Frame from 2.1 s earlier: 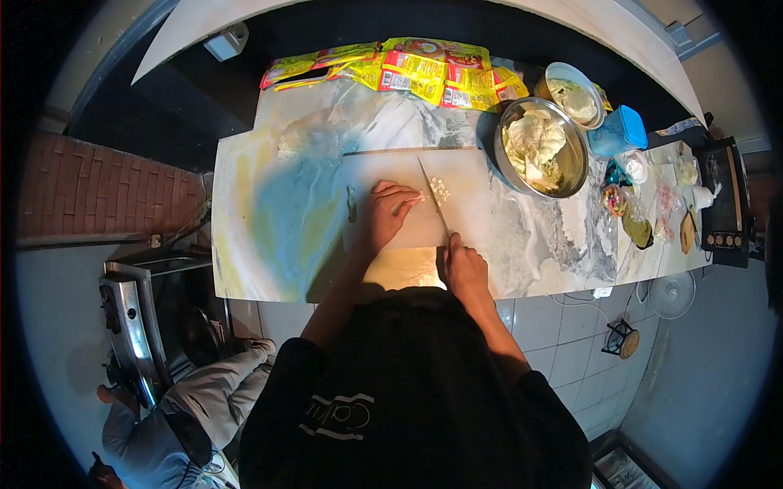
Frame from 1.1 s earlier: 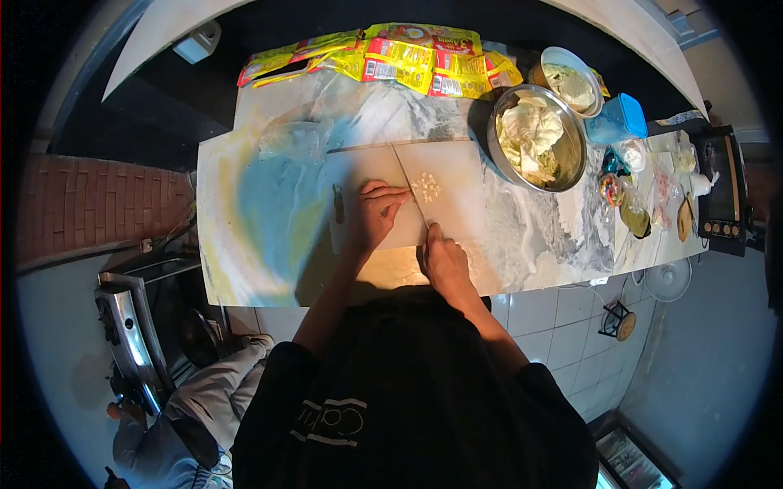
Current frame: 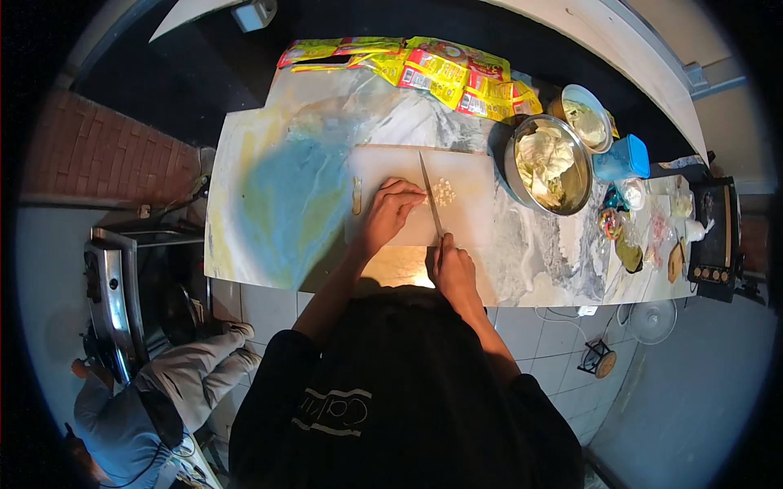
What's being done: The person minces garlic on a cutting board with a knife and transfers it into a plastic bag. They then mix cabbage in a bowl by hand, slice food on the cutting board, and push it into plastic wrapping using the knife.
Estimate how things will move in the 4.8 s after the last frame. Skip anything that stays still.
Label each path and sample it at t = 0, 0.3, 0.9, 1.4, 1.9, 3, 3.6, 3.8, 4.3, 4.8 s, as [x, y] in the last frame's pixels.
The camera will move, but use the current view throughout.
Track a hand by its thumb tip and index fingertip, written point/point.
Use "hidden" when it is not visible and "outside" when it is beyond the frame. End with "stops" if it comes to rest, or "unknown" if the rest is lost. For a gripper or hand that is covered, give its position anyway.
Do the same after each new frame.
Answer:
right hand: [437, 250]/[444, 244] [439, 249]/[446, 244] [440, 249]/[444, 245] [435, 243]/[440, 243] [432, 244]/[439, 241] [435, 245]/[441, 246] [422, 259]/[427, 256] [416, 260]/[421, 259] [420, 245]/[426, 251] [404, 242]/[412, 250]

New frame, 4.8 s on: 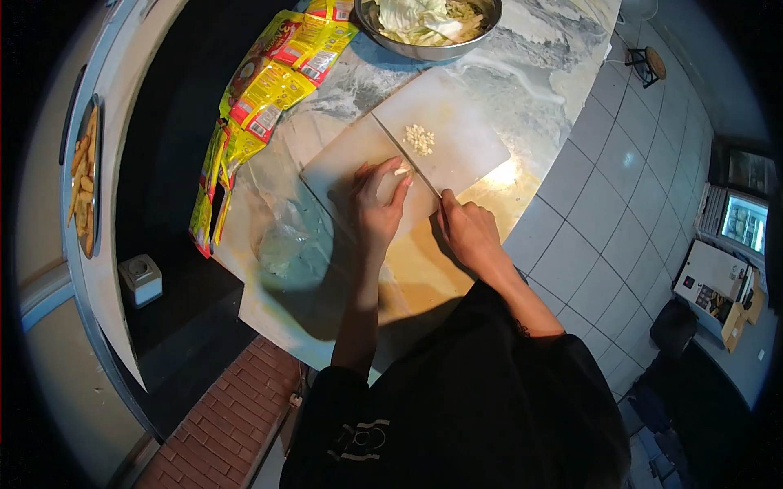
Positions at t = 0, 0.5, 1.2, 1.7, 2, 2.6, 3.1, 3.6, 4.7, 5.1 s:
left hand: [409, 178]/[400, 162] [402, 179]/[403, 171] [399, 180]/[404, 174] [397, 179]/[403, 174] [400, 179]/[403, 173] [401, 178]/[401, 173] [402, 178]/[398, 178] [403, 179]/[396, 165] [398, 183]/[397, 177] [398, 183]/[397, 179]
right hand: [440, 214]/[452, 209] [437, 210]/[451, 207] [430, 215]/[444, 212] [438, 216]/[444, 214] [439, 214]/[446, 213] [441, 213]/[452, 210] [459, 214]/[463, 212] [438, 207]/[450, 203] [441, 205]/[452, 204] [433, 210]/[444, 206]

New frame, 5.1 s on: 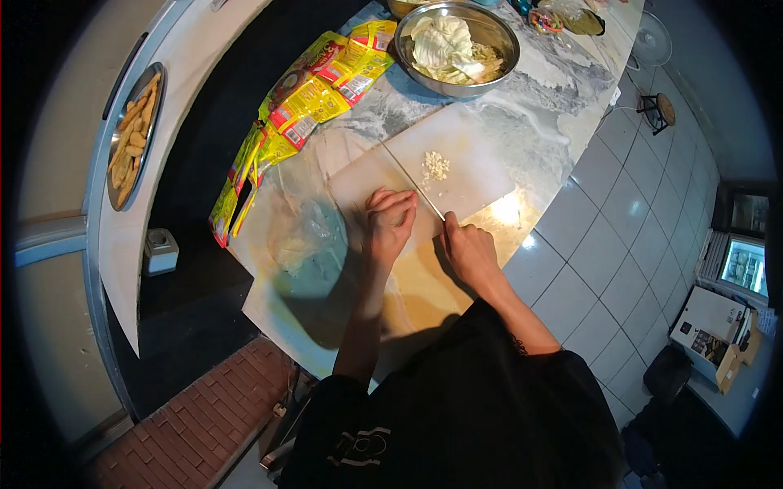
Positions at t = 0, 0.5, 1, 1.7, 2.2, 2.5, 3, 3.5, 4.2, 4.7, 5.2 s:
right hand: [442, 230]/[453, 227] [444, 232]/[451, 230] [458, 234]/[465, 230] [445, 235]/[457, 231] [444, 233]/[456, 231] [448, 229]/[459, 229] [441, 234]/[454, 232] [444, 239]/[450, 236] [460, 235]/[465, 233] [443, 238]/[454, 236] [437, 239]/[448, 237]

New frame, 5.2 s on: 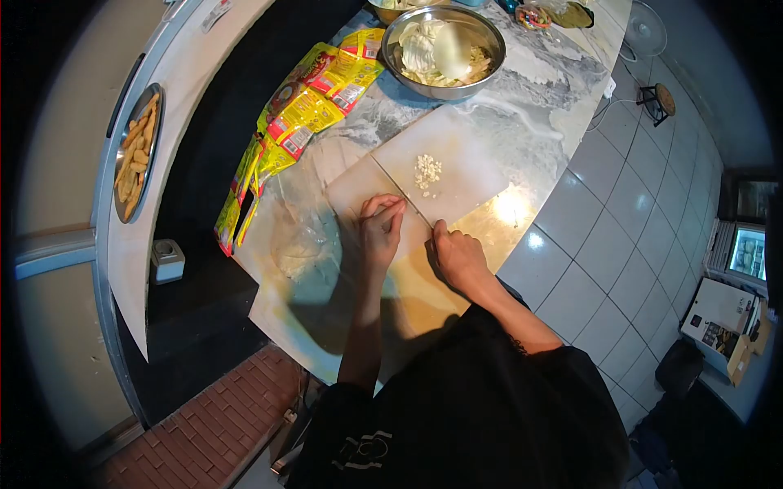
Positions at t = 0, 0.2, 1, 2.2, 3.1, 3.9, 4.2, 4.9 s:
kitchen knife: [409, 199] [407, 200] [410, 198] [429, 213] [435, 188] [446, 172] [465, 169] [443, 195]
garlic clove piece: [405, 200] [406, 197] [407, 199] [408, 197] [415, 188] hidden hidden hidden
left hand: [401, 208]/[402, 200] [401, 208]/[404, 201] [403, 208]/[401, 198] [404, 204]/[402, 197] [413, 197]/[410, 185] [406, 195]/[406, 182] [404, 189]/[405, 181] [398, 192]/[393, 154]
right hand: [432, 241]/[444, 238] [438, 241]/[444, 238] [436, 239]/[445, 237] [463, 247]/[471, 249] [458, 222]/[467, 230] [464, 206]/[471, 217] [481, 204]/[489, 205] [458, 226]/[466, 231]

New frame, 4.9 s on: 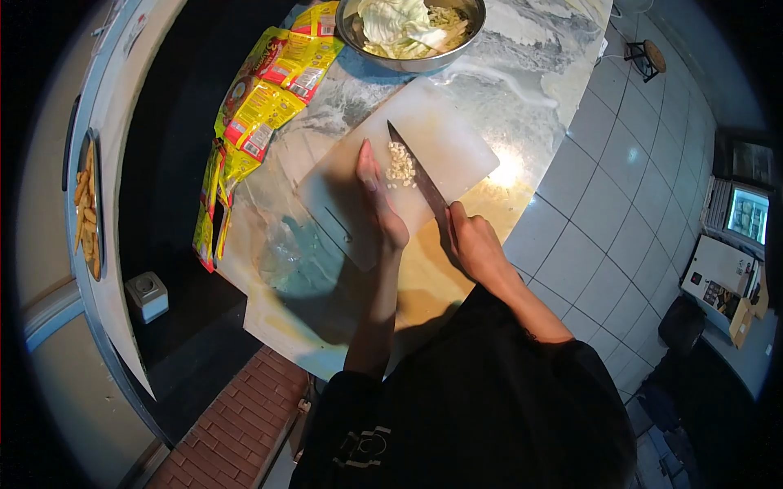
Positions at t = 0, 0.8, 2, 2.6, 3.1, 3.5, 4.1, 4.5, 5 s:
kitchen knife: [426, 182] [409, 196] [426, 188] [365, 211] [331, 222] [304, 230] [273, 251] [408, 144] [424, 132]
pile of minced garlic: [400, 165] [388, 171] [373, 185] [303, 241] [281, 261] [267, 278] hidden hidden hidden
clear plastic bag: [291, 249] [291, 249] [291, 249] [290, 242] [298, 245] [288, 257] [284, 240] [259, 269] [282, 260]
left hand: [372, 193]/[363, 145] [363, 186]/[355, 147] [345, 297]/[333, 273] [300, 252]/[269, 229] [302, 255]/[275, 236] [305, 259]/[265, 239] [278, 273]/[259, 255] [260, 280]/[248, 275] [279, 271]/[276, 266]
right hand: [446, 216]/[455, 220] [431, 227]/[440, 233] [465, 194]/[476, 196] [401, 193]/[411, 191] [365, 191]/[369, 191] [313, 208]/[326, 207] [273, 235]/[290, 229] [501, 131]/[487, 127] [471, 142]/[474, 138]

